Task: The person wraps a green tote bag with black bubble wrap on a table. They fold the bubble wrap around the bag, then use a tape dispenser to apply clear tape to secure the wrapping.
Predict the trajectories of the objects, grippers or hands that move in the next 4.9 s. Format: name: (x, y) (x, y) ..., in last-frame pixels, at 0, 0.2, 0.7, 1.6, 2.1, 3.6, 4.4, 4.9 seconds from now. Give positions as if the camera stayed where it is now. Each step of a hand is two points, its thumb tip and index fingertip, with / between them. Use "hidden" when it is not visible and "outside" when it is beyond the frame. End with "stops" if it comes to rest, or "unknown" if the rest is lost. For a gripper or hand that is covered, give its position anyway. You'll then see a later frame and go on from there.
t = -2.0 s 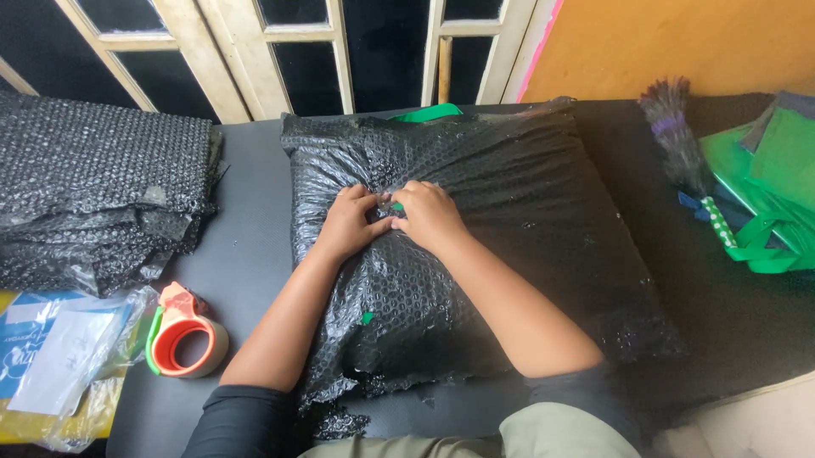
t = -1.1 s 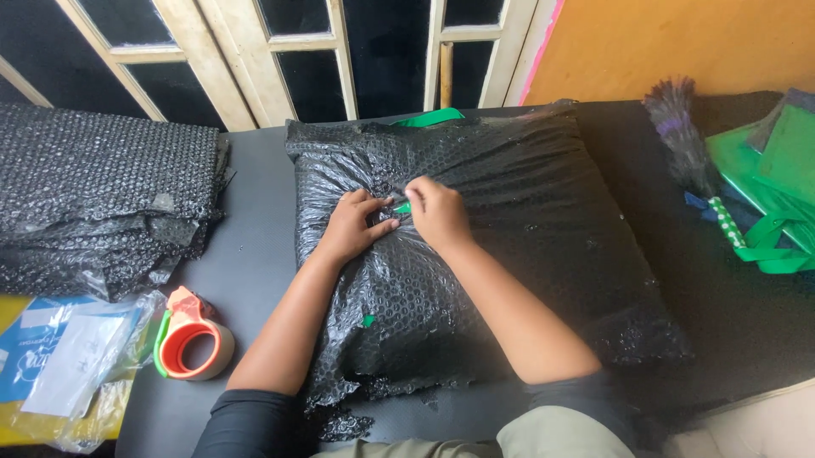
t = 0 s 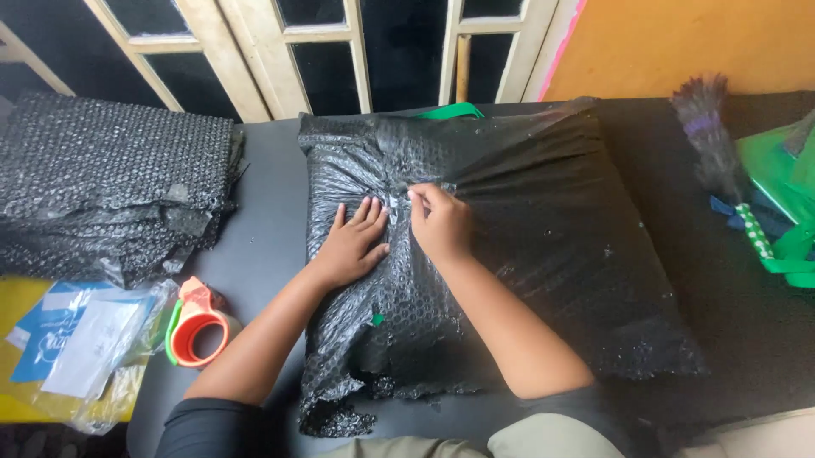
black bubble-wrapped package: (488, 252) (488, 251) (487, 252) (490, 254) (502, 264) (474, 215) (479, 221) (495, 225)
clear tape strip: (414, 195) (425, 199) (423, 204) (450, 188) stops
left hand: (388, 247)/(389, 210) (388, 248)/(388, 210) (384, 251)/(395, 202) (421, 250)/(408, 208) (408, 268)/(399, 205) (458, 325)/(454, 299) (464, 324)/(461, 308) (470, 323)/(459, 301)
right hand: (413, 192)/(412, 190) (407, 205)/(406, 204) (403, 219)/(403, 221) (414, 247)/(425, 198) (470, 230)/(481, 186) (493, 318)/(498, 292) (562, 289)/(558, 283) (528, 318)/(531, 285)

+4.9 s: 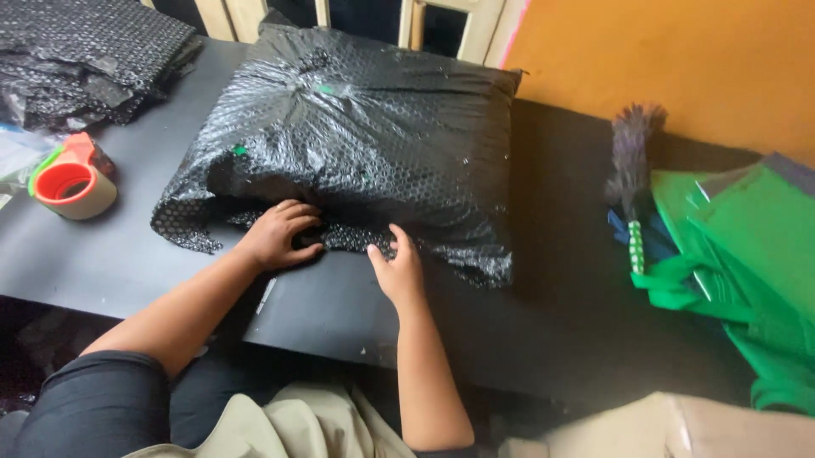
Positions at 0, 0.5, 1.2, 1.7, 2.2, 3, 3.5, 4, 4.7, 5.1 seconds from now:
orange tape dispenser: (73, 181) (73, 181) (73, 181) (73, 181) (73, 181) (73, 181) (64, 184) (308, 263) (316, 264) (328, 275)
left hand: (324, 248)/(320, 224) (322, 237)/(321, 223) (317, 231)/(313, 231) (311, 239)/(305, 240) (306, 244)/(301, 245) (281, 228)/(272, 240) (91, 200)/(11, 179) (284, 311)/(285, 232) (304, 296)/(297, 253) (303, 300)/(290, 298)
right hand: (371, 250)/(392, 229) (354, 274)/(379, 240) (365, 259)/(371, 249) (349, 276)/(368, 255) (354, 273)/(364, 258) (364, 270)/(368, 262) (359, 277)/(365, 266) (348, 259)/(367, 238) (341, 243)/(347, 243) (347, 255)/(353, 258)

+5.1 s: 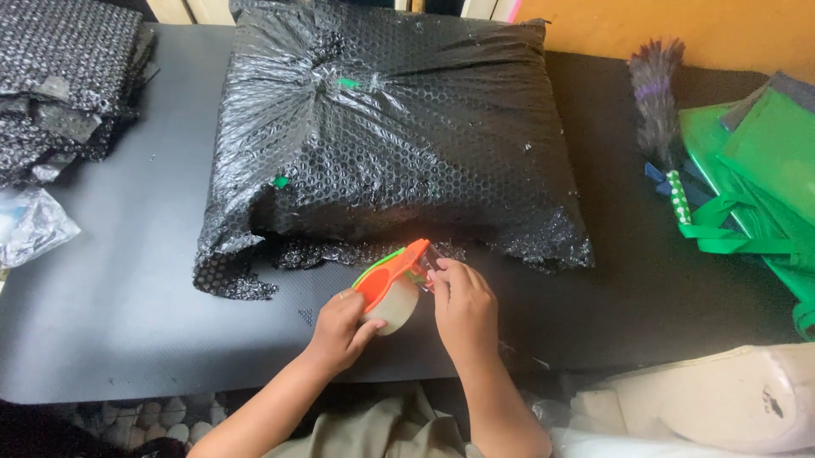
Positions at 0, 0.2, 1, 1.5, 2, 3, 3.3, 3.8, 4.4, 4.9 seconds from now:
orange tape dispenser: (392, 288) (395, 285) (397, 316) (404, 312) (408, 320) (403, 318) (397, 316) (376, 302) (436, 313) (431, 319)
clear tape strip: hidden hidden (495, 297) (489, 308) (474, 299) (453, 288) (443, 291) (536, 345) (590, 364) (586, 366)
left hand: (383, 324)/(362, 322) (380, 317)/(353, 321) (378, 336)/(351, 332) (373, 333)/(371, 333) (389, 351)/(368, 345) (394, 354)/(366, 345) (385, 344)/(357, 345) (362, 328)/(352, 329) (429, 353)/(408, 349) (432, 360)/(404, 360)
right hand: (431, 274)/(438, 276) (421, 297)/(429, 284) (532, 283)/(551, 296) (496, 308)/(514, 321) (411, 408)/(401, 405) (452, 271)/(467, 281) (446, 283)/(460, 293) (543, 343)/(556, 341) (577, 364)/(605, 342) (482, 315)/(493, 316)

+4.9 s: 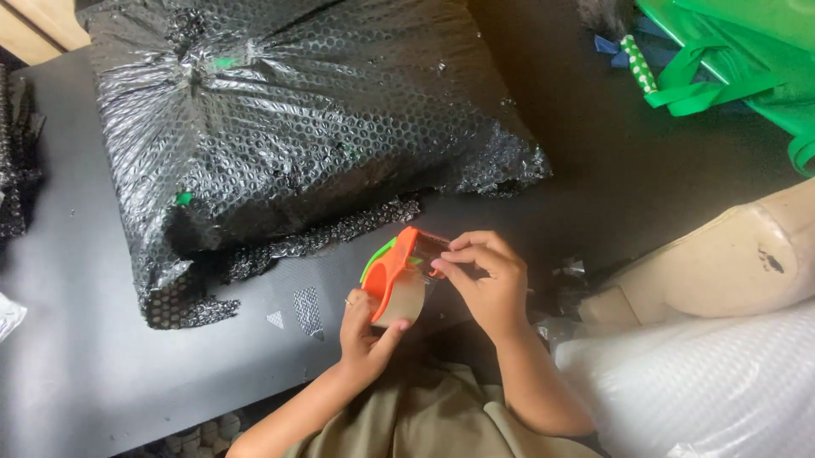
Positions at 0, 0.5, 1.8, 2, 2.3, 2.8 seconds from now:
orange tape dispenser: (400, 277) (394, 270) (408, 290) (411, 291) (404, 303) (405, 291)
clear tape strip: hidden hidden (438, 244) (444, 246) (451, 257) (534, 294)
left hand: (405, 319)/(379, 328) (395, 313)/(371, 321) (405, 333)/(373, 332) (405, 333)/(377, 330) (393, 340)/(372, 339) (395, 334)/(373, 332)
right hand: (436, 261)/(446, 259) (405, 295)/(414, 298) (438, 232)/(454, 236) (444, 240)/(460, 249) (463, 246)/(476, 253) (538, 292)/(551, 290)

